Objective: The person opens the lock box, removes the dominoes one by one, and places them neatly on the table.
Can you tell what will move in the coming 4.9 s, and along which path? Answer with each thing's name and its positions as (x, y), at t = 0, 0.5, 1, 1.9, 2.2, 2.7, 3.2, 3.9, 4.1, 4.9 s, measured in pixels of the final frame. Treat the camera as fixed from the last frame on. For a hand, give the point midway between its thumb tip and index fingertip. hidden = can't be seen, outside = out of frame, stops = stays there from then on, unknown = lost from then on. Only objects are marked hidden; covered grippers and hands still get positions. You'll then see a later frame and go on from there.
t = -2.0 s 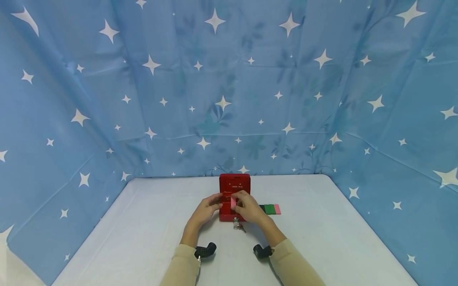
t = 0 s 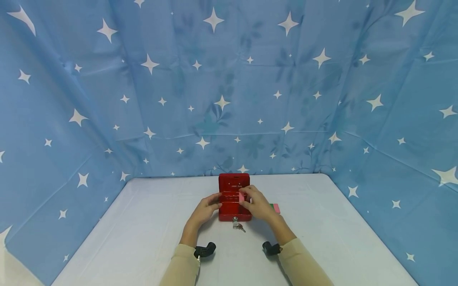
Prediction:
pink domino: (242, 198) (244, 198) (247, 198) (252, 198) (252, 198) (254, 199) (257, 199) (261, 200) (263, 200) (267, 201)
right hand: (243, 197) (245, 197) (248, 198) (253, 198) (254, 199) (256, 199) (259, 199) (263, 200) (266, 200) (270, 201)

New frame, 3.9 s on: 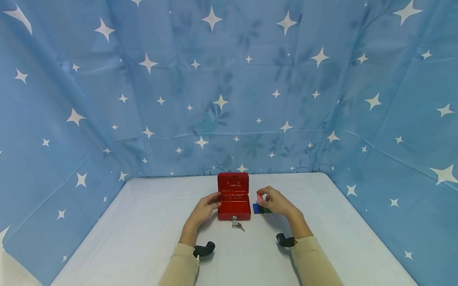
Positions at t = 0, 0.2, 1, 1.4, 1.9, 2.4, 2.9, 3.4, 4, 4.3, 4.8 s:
pink domino: (260, 199) (262, 199) (266, 200) (269, 201) (272, 202) (274, 203) (277, 204) (279, 205) stops
right hand: (262, 199) (264, 199) (269, 201) (272, 201) (276, 202) (278, 203) (280, 204) (281, 205) (283, 207) stops

